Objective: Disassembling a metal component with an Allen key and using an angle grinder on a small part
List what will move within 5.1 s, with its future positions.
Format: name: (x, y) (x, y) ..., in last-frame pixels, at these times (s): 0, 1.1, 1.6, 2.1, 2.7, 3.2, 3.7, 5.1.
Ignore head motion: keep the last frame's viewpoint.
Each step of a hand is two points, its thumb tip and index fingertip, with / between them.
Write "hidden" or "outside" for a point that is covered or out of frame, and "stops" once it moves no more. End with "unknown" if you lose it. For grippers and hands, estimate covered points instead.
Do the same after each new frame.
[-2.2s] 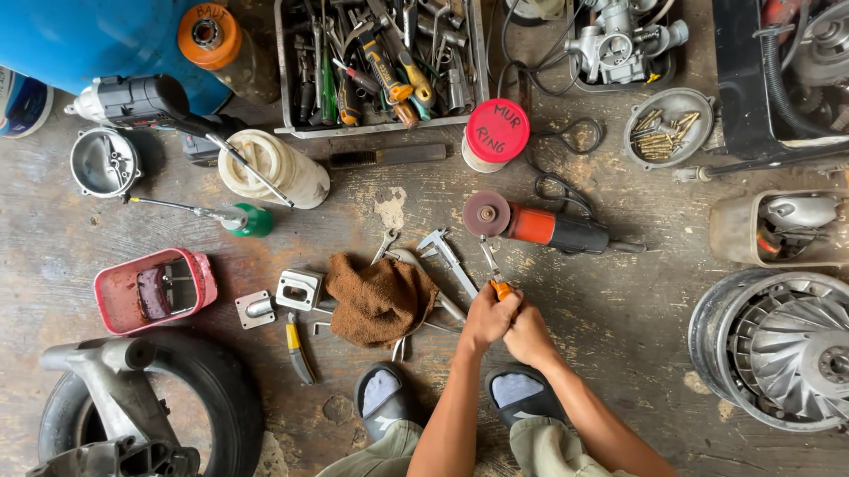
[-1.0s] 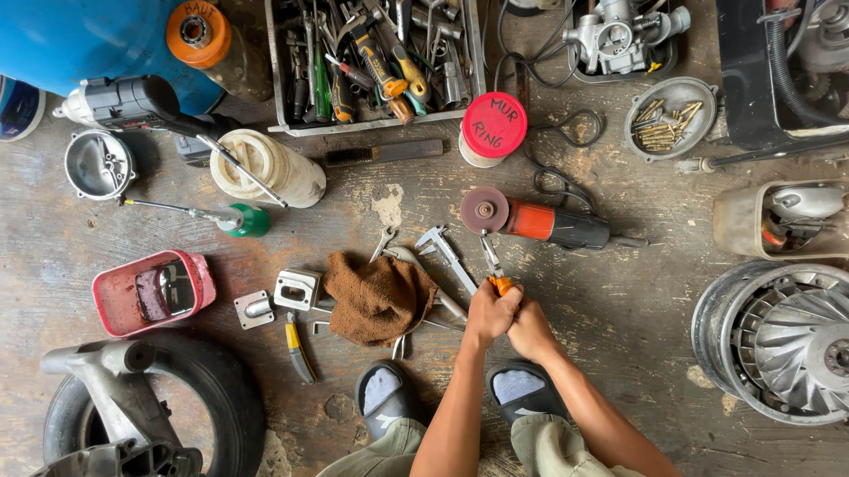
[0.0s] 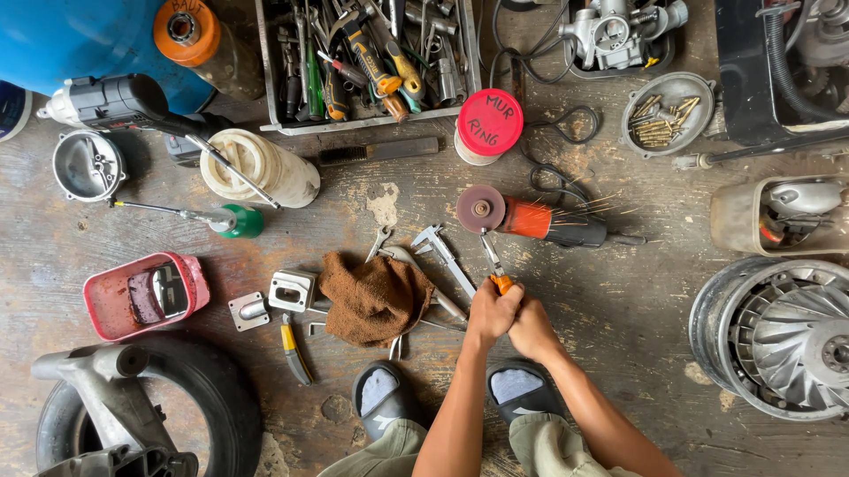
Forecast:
left hand: (526, 288)/(512, 291) (530, 290)/(529, 290) (533, 288)/(535, 290) (535, 286)/(539, 290) (539, 284)/(546, 283) (543, 279)/(542, 292) (524, 282)/(530, 295) (518, 283)/(527, 295)
right hand: (504, 315)/(500, 306) (509, 313)/(512, 301) (508, 312)/(519, 294) (510, 311)/(524, 294) (516, 305)/(533, 293) (513, 319)/(538, 289) (535, 313)/(529, 325) (527, 301)/(524, 323)

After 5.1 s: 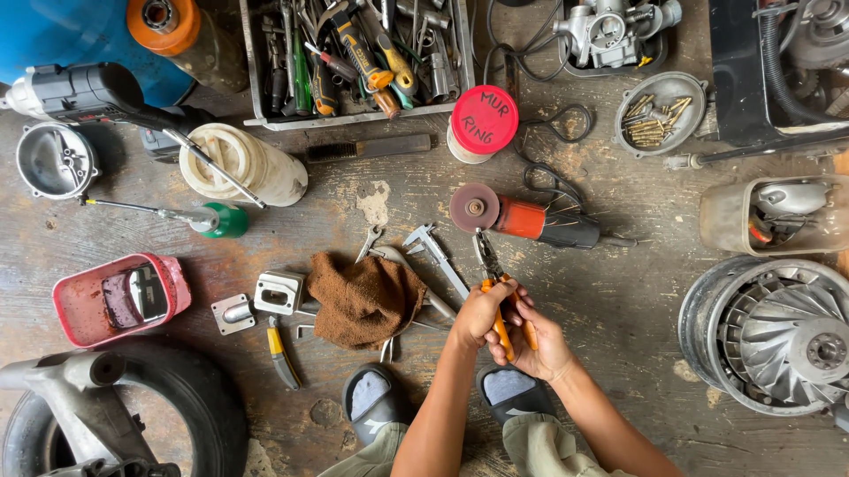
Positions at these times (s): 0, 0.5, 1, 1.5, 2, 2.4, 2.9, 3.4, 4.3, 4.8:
left hand: (515, 281)/(523, 292) (514, 282)/(523, 291) (514, 282)/(523, 290) (515, 282)/(526, 289) (513, 296)/(527, 305) (523, 294)/(489, 299) (516, 291)/(489, 300) (519, 291)/(495, 301) (514, 287)/(497, 299) (514, 291)/(502, 299)
right hand: (523, 298)/(520, 321) (524, 299)/(521, 321) (523, 300)/(519, 319) (525, 301)/(521, 320) (511, 322)/(511, 333) (506, 322)/(498, 320) (504, 323)/(484, 313) (502, 323)/(481, 312) (498, 329)/(488, 314) (490, 329)/(485, 315)

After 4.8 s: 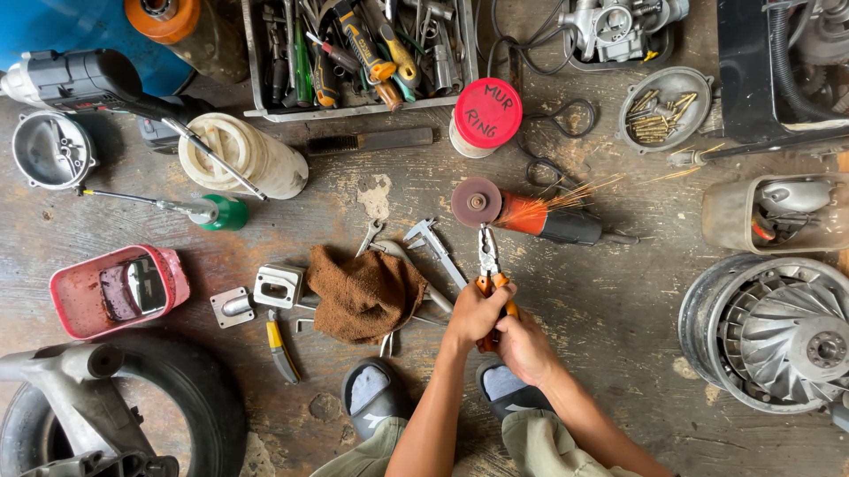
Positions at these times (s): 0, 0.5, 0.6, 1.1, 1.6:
orange-handled pliers: (491, 277) (490, 277) (491, 277) (492, 280) (516, 286)
right hand: (493, 327)/(487, 312) (490, 328)/(485, 314) (488, 327)/(485, 319) (492, 332)/(487, 332) (526, 322)/(535, 308)

